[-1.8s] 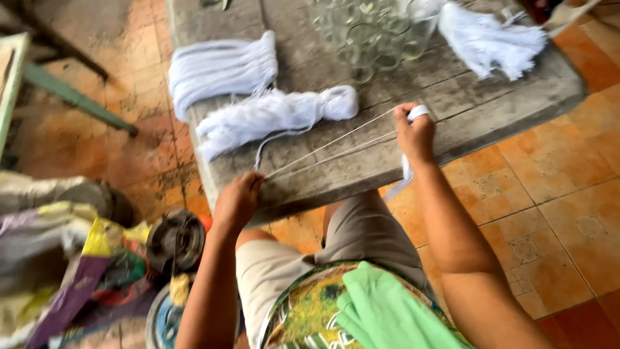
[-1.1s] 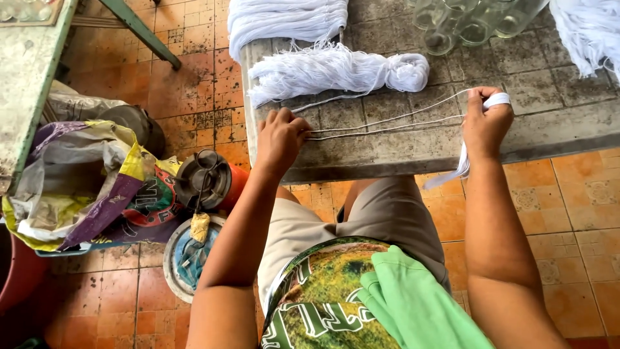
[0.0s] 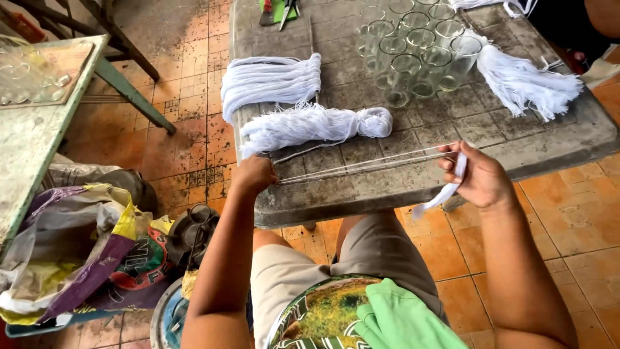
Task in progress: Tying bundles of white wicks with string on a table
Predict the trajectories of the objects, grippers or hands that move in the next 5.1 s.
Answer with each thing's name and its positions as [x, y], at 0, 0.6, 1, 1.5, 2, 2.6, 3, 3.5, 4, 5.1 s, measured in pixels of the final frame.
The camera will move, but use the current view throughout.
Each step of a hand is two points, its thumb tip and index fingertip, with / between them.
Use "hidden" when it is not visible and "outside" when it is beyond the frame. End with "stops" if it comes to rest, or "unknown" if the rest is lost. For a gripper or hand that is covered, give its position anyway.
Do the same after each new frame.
small bunch of white wicks: [453, 182] [364, 194] [355, 207] [345, 202] [348, 226] [403, 200] [381, 192] [384, 208] [412, 233] [412, 115]
single white wick string: [363, 164] [303, 180] [315, 182] [315, 188] [324, 193] [380, 183] [357, 176] [351, 188] hidden hidden
left hand: [276, 180]/[276, 179] [337, 177]/[347, 159] [330, 199]/[331, 197] [325, 199]/[326, 196] [318, 196]/[319, 198] [376, 188]/[374, 184] [353, 183]/[350, 179] [360, 183]/[361, 176] [384, 222]/[392, 218] [356, 153]/[357, 148]
right hand: [456, 146]/[453, 151] [341, 191]/[342, 191] [340, 194]/[340, 195] [332, 198]/[330, 204] [329, 204]/[330, 201] [388, 172]/[385, 170] [365, 181]/[367, 176] [400, 204]/[391, 210] [359, 235]/[405, 172] [390, 113]/[392, 102]

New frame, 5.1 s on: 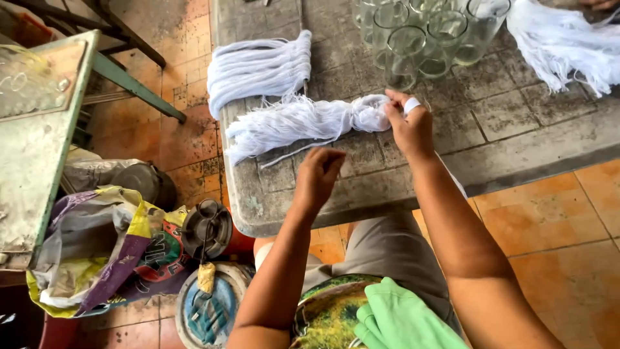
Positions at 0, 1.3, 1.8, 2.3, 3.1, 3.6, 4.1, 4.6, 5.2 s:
small bunch of white wicks: [413, 109] [334, 187] [334, 221] [423, 197] [425, 192] [423, 200] [431, 196] [375, 179] [329, 227]
single white wick string: hidden [236, 211] [287, 187] [330, 167] [345, 180] [336, 177] [338, 169] [316, 210] [313, 204]
left hand: [344, 161]/[345, 155] [304, 213]/[311, 214] [306, 227]/[309, 199] [251, 193]/[252, 194] [273, 207]/[270, 206] [251, 189]/[246, 190] [255, 187]/[246, 176] [292, 174]/[289, 159] [314, 210]/[313, 204]
right hand: [385, 108]/[387, 94] [317, 202]/[308, 177] [314, 236]/[315, 231] [411, 136]/[414, 142] [430, 130]/[431, 131] [417, 138]/[417, 139] [448, 150]/[442, 151] [345, 180]/[349, 180] [323, 196]/[320, 201]

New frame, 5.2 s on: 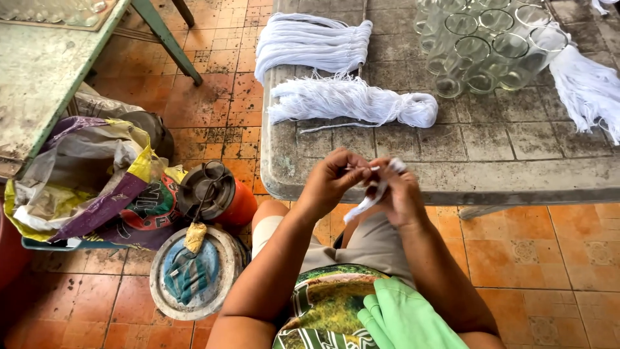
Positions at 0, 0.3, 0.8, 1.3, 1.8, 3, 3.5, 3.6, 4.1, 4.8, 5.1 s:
small bunch of white wicks: [376, 194] [361, 202] [401, 180] [392, 188] [468, 176] [482, 160] [453, 172] [434, 176] [429, 173] [455, 174] [451, 176]
single white wick string: [368, 169] [347, 169] [373, 177] [383, 174] [444, 168] hidden hidden hidden hidden hidden hidden
single white wick string: hidden hidden hidden hidden hidden [311, 63] [351, 104] [358, 111] [388, 143] [394, 146] [386, 148]
left hand: [370, 172]/[369, 168] [364, 173]/[363, 171] [366, 177]/[364, 176] [371, 178]/[368, 174] [394, 181]/[395, 173] [287, 66]/[282, 65] [321, 142]/[321, 137] [364, 148]/[365, 143] [366, 146]/[370, 150] [317, 145]/[314, 143] [300, 139]/[297, 139]
right hand: [379, 163]/[373, 168] [364, 173]/[357, 179] [376, 172]/[374, 171] [406, 166]/[399, 176] [536, 133]/[533, 111] [417, 115]/[419, 102] [366, 155]/[374, 126] [354, 164]/[351, 147] [417, 133]/[416, 138] [472, 129]/[470, 135] [469, 131]/[468, 135]

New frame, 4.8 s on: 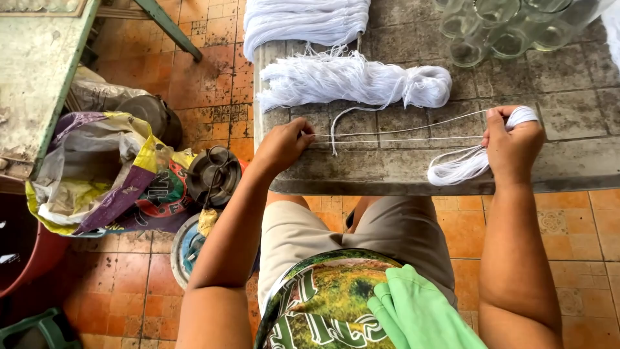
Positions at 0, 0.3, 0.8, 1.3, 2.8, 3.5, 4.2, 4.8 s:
small bunch of white wicks: [471, 163] [467, 164] [465, 166] [464, 166] [443, 194] [396, 191] [394, 193] [403, 193]
single white wick string: [399, 135] [390, 137] [389, 138] [392, 137] [305, 166] [364, 174] [382, 171] [311, 176]
left hand: [311, 138]/[308, 136] [293, 133]/[289, 133] [293, 143]/[290, 141] [297, 144]/[293, 146] [368, 187]/[368, 182] [357, 176]/[357, 177] [364, 174]/[361, 168] [384, 202]/[391, 204]
right hand: [493, 109]/[491, 116] [490, 111]/[489, 116] [490, 111]/[488, 117] [488, 110]/[488, 116] [382, 171]/[374, 172] [371, 176]/[371, 176] [412, 166]/[405, 175] [410, 160]/[442, 117]

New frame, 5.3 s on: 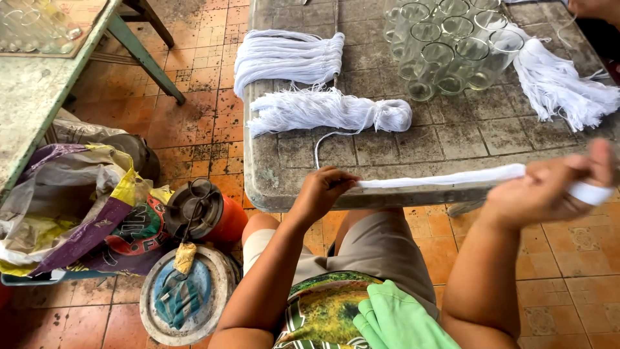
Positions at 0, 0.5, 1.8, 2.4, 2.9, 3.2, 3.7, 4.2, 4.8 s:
small bunch of white wicks: [470, 176] [397, 174] hidden [394, 194] [434, 194] [433, 194] [431, 195] [433, 192] [476, 192]
single white wick string: hidden hidden hidden [361, 165] [359, 156] [356, 157] [363, 160] [365, 160] [394, 166]
left hand: [353, 183]/[357, 178] [374, 129]/[377, 117] [365, 115]/[366, 105] [330, 175]/[341, 177] [266, 156]/[262, 157] [265, 158]/[263, 155] [287, 169]/[282, 169] [289, 172]/[283, 164] [295, 176]/[284, 148]
right hand: [570, 156]/[585, 143] [390, 118]/[401, 112] unknown

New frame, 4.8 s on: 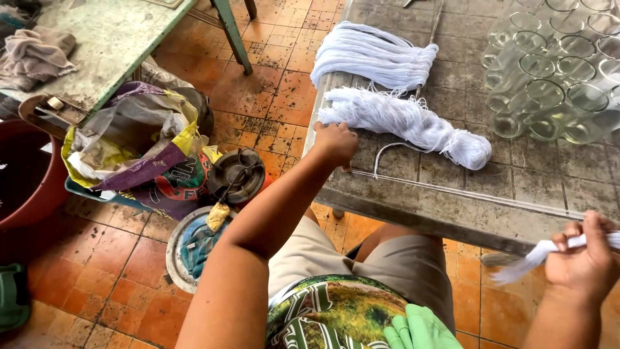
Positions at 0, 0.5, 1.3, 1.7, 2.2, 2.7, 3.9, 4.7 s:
small bunch of white wicks: [544, 249] [451, 187] [429, 198] [406, 216] [473, 206] [454, 222] [603, 250] [516, 208]
single white wick string: [460, 194] [360, 168] [411, 182] [413, 178] [441, 184] [434, 194] hidden hidden
left hand: [353, 173]/[349, 143] [443, 168]/[452, 150] [421, 186]/[422, 181] [422, 179]/[424, 179] [431, 189]/[435, 188] [429, 198]/[425, 194] [465, 213]/[467, 215] [479, 139]/[474, 138]
right hand: [589, 218]/[597, 224] [428, 171]/[426, 177] [425, 183]/[420, 188] [415, 188]/[412, 184] [447, 189]/[444, 186] [442, 203]/[440, 199] outside [469, 156]/[476, 143]

